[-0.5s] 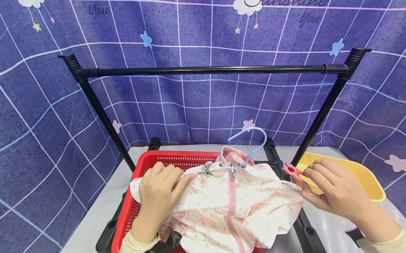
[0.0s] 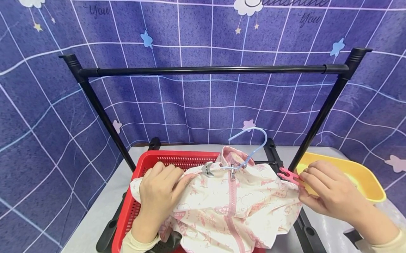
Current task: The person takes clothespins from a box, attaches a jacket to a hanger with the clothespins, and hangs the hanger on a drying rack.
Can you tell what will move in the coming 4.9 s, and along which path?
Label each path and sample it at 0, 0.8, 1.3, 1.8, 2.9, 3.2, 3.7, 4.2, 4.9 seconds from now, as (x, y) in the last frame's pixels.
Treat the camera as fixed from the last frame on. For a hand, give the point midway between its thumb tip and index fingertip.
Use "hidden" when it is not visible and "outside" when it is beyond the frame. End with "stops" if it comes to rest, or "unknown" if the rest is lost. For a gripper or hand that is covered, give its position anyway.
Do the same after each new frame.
pink clothespin: (289, 176) (282, 181) (279, 182) (276, 182) (273, 182) (273, 182) stops
right hand: (297, 184) (289, 186) (285, 188) (282, 187) (282, 187) (283, 186) (280, 185) stops

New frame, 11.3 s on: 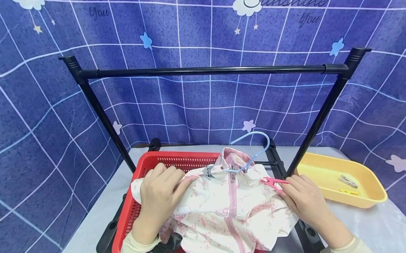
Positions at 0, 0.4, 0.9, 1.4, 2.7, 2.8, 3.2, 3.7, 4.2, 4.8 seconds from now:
white and pink printed jacket: (222, 209) (222, 208) (222, 208) (222, 208) (221, 206) (221, 205) (221, 203) (221, 201) (221, 196) (220, 191)
light blue hanger: (245, 169) (244, 167) (243, 165) (242, 163) (241, 158) (241, 157) (241, 152) (241, 147) (242, 139) (243, 131)
pink clothespin: (273, 183) (273, 182) (273, 180) (275, 178) (275, 172) (276, 171) (277, 167) (277, 163) (278, 157) (280, 148)
gray clothespin: (209, 172) (208, 171) (205, 168) (204, 166) (201, 161) (201, 159) (201, 153) (200, 148) (201, 139) (200, 131)
left hand: (184, 179) (183, 179) (182, 178) (180, 177) (179, 171) (179, 170) (179, 166) (180, 164) (178, 161) (175, 161)
right hand: (275, 188) (277, 189) (278, 188) (280, 187) (283, 182) (283, 182) (285, 180) (286, 177) (287, 172) (289, 166)

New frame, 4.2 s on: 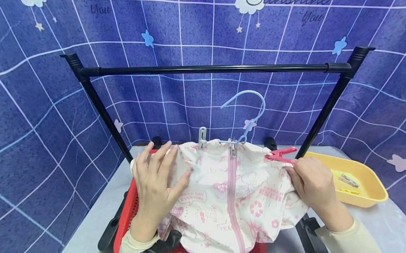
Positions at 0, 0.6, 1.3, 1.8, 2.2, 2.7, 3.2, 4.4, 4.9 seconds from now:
white and pink printed jacket: (222, 194) (221, 189) (221, 185) (222, 180) (223, 176) (225, 171) (226, 166) (229, 152) (229, 149)
light blue hanger: (244, 138) (244, 130) (245, 122) (252, 112) (257, 105) (262, 98) (267, 89) (275, 71) (273, 64)
pink clothespin: (279, 155) (281, 147) (283, 141) (289, 133) (294, 127) (299, 121) (304, 113) (310, 98) (310, 91)
gray clothespin: (202, 137) (202, 129) (202, 121) (208, 111) (212, 103) (217, 96) (221, 87) (228, 67) (226, 62)
left hand: (179, 160) (177, 159) (174, 158) (170, 158) (168, 157) (165, 155) (161, 153) stops
right hand: (289, 171) (290, 164) (291, 157) (294, 150) (298, 145) (301, 138) (304, 132) (308, 118) (308, 113)

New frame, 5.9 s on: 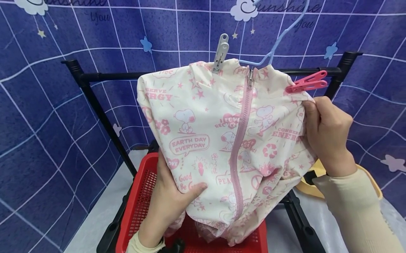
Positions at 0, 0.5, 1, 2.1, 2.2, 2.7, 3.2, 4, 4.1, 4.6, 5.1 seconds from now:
white and pink printed jacket: (227, 144) (228, 143) (227, 145) (226, 147) (226, 147) (227, 151) (228, 152) (233, 154) (233, 154) (233, 152) (237, 144)
light blue hanger: (270, 56) (270, 56) (268, 58) (261, 67) (260, 66) (260, 71) (264, 72) (266, 75) (266, 75) (266, 71) (272, 58)
pink clothespin: (306, 84) (306, 84) (305, 87) (298, 93) (298, 93) (298, 97) (300, 99) (303, 100) (302, 100) (303, 96) (308, 86)
gray clothespin: (221, 53) (222, 53) (219, 57) (210, 65) (211, 66) (211, 71) (215, 72) (218, 76) (218, 76) (220, 73) (225, 60)
left hand: (181, 164) (199, 172) (208, 175) (197, 171) (196, 171) (197, 173) (199, 178) (201, 180) (200, 180) (199, 177) (196, 167)
right hand: (305, 106) (304, 105) (303, 108) (297, 114) (298, 114) (298, 117) (299, 119) (302, 120) (301, 119) (304, 115) (309, 107)

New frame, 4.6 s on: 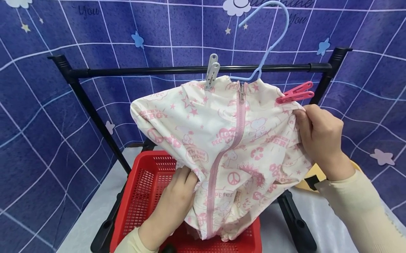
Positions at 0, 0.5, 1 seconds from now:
light blue hanger: (259, 70) (265, 57) hidden
pink clothespin: (295, 94) (300, 84) hidden
gray clothespin: (213, 71) (218, 58) hidden
left hand: (193, 176) (190, 166) unknown
right hand: (296, 114) (300, 106) unknown

